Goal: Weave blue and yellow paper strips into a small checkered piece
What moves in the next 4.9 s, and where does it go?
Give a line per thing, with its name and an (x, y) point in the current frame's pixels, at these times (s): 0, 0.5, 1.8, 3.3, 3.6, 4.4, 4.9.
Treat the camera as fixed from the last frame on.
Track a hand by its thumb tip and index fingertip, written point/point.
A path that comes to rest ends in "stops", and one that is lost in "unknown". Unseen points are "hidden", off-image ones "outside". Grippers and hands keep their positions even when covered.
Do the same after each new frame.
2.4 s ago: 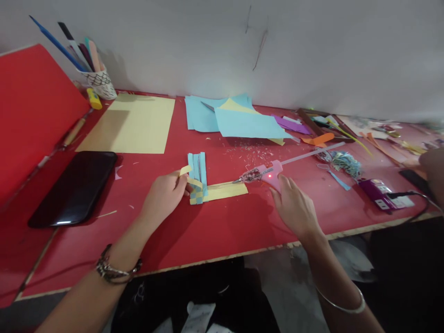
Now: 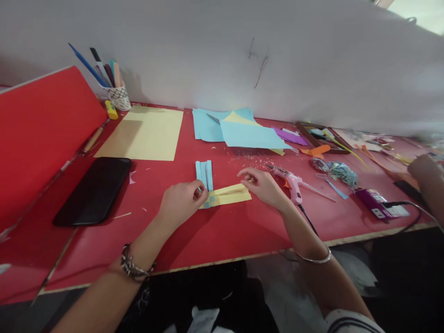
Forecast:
left hand: (202, 191)/(201, 194) (204, 193)/(201, 196) (204, 193)/(201, 196) (203, 192)/(202, 198) (203, 192)/(201, 197) (208, 202)/(207, 194) (194, 207)/(199, 198)
right hand: (243, 181)/(238, 179) (247, 186)/(241, 185) (222, 206)/(213, 196) (251, 195)/(246, 193) (250, 194)/(243, 191) (228, 204)/(224, 183) (239, 210)/(233, 191)

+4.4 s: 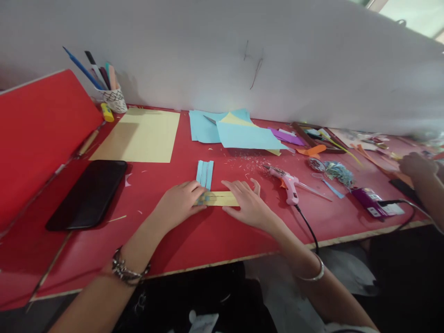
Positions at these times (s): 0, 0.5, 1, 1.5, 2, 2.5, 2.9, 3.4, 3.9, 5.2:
woven blue and yellow paper strips: (210, 194) (207, 198) (203, 195) (202, 197) (206, 196) (205, 195) (204, 194) (204, 191) (209, 190) (205, 210)
left hand: (205, 203)/(204, 195) (190, 209)/(195, 200) (183, 203)/(190, 205) (189, 204)/(194, 197) (187, 205)/(196, 201) (187, 205)/(197, 200) (186, 203)/(196, 196) (186, 204)/(198, 199) (187, 204)/(197, 193) (187, 202)/(196, 188)
right hand: (224, 205)/(220, 185) (235, 211)/(229, 193) (191, 202)/(193, 192) (195, 206)/(191, 191) (200, 205)/(193, 189) (200, 202)/(194, 190) (195, 206)/(194, 189) (196, 201)/(194, 191) (217, 181)/(213, 172) (222, 209)/(213, 200)

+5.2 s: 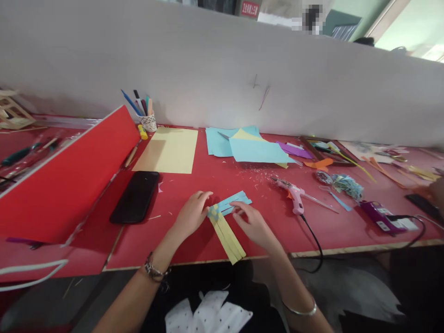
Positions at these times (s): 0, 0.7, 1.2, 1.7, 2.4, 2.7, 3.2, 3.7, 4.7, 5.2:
woven blue and yellow paper strips: (221, 215) (217, 217) (218, 213) (219, 207) (219, 207) (217, 205) (213, 200) stops
left hand: (206, 207)/(213, 196) (200, 213)/(205, 205) (211, 200)/(218, 196) (211, 194)/(216, 192) (213, 197)/(216, 194) (211, 195)/(214, 191) (208, 191)/(207, 180) (214, 198)/(211, 185) (216, 199)/(213, 187) (205, 185)/(211, 190)
right hand: (235, 214)/(228, 206) (217, 215)/(219, 210) (219, 199)/(221, 204) (215, 193)/(218, 200) (215, 192)/(217, 199) (217, 198)/(215, 195) (220, 200)/(215, 193) (222, 196)/(218, 189) (219, 190)/(222, 197) (220, 193)/(224, 200)

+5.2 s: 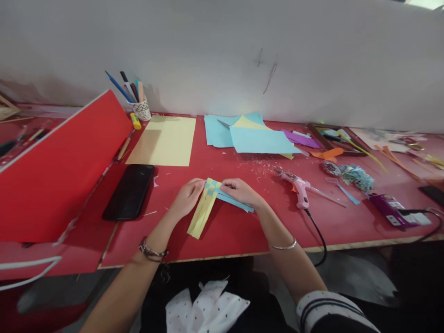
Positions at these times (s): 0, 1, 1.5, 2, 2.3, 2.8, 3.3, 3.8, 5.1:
woven blue and yellow paper strips: (212, 193) (210, 197) (211, 197) (211, 197) (211, 197) (209, 201) (210, 201) (214, 202) (210, 200)
left hand: (203, 180)/(209, 184) (211, 189)/(208, 194) (212, 191)/(210, 193) (213, 191)/(211, 193) (212, 192)/(211, 194) (204, 189)/(201, 194) (204, 194)/(209, 195) (217, 200)/(210, 195) (200, 188)/(204, 192)
right hand: (219, 187)/(223, 195) (217, 191)/(224, 198) (215, 196)/(222, 199) (216, 195)/(223, 199) (217, 196)/(223, 199) (229, 191)/(228, 193) (235, 192)/(230, 187) (235, 188)/(235, 184) (293, 190)/(294, 185)

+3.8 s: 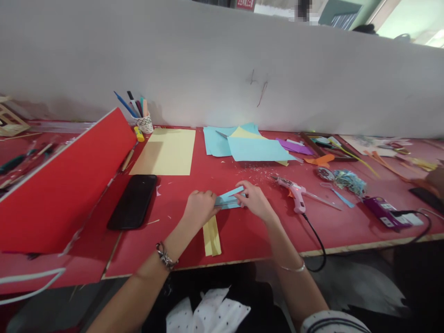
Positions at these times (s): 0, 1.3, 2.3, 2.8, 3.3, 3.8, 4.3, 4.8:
pink hot glue gun: (296, 190) (292, 184) (238, 195) (240, 195) (247, 196) (240, 194) (243, 193) (252, 194)
left hand: (218, 207)/(211, 202) (201, 196)/(205, 200) (196, 193)/(203, 197) stops
right hand: (235, 195)/(235, 191) (290, 195)/(290, 190) (239, 209)/(243, 198) (243, 208)/(245, 198) (249, 208)/(252, 199) (244, 206)/(245, 196) (248, 205)/(248, 196) (258, 206)/(258, 197)

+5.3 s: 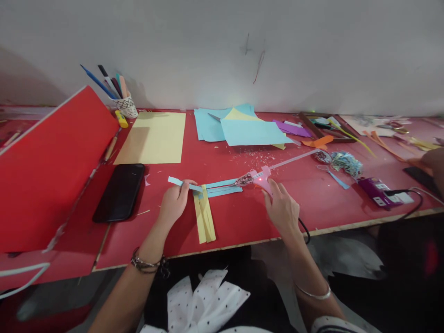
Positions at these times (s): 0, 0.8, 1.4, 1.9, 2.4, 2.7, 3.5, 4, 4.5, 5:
pink hot glue gun: (260, 179) (277, 174) (280, 164) stops
woven blue and yellow paper strips: (204, 197) (204, 197) (203, 197) (206, 227) (203, 197) stops
left hand: (187, 181)/(197, 186) (187, 181)/(197, 186) (188, 181)/(198, 187) (190, 188)/(195, 195) (199, 191)/(200, 188) stops
right hand: (265, 190)/(265, 181) (279, 186)/(282, 177) (270, 169)/(275, 166) (177, 184)/(178, 180) (222, 175)/(219, 174) (237, 180)/(234, 179) (239, 185)/(235, 187) (241, 189)/(232, 188) (210, 208)/(209, 191) (221, 203)/(222, 189)

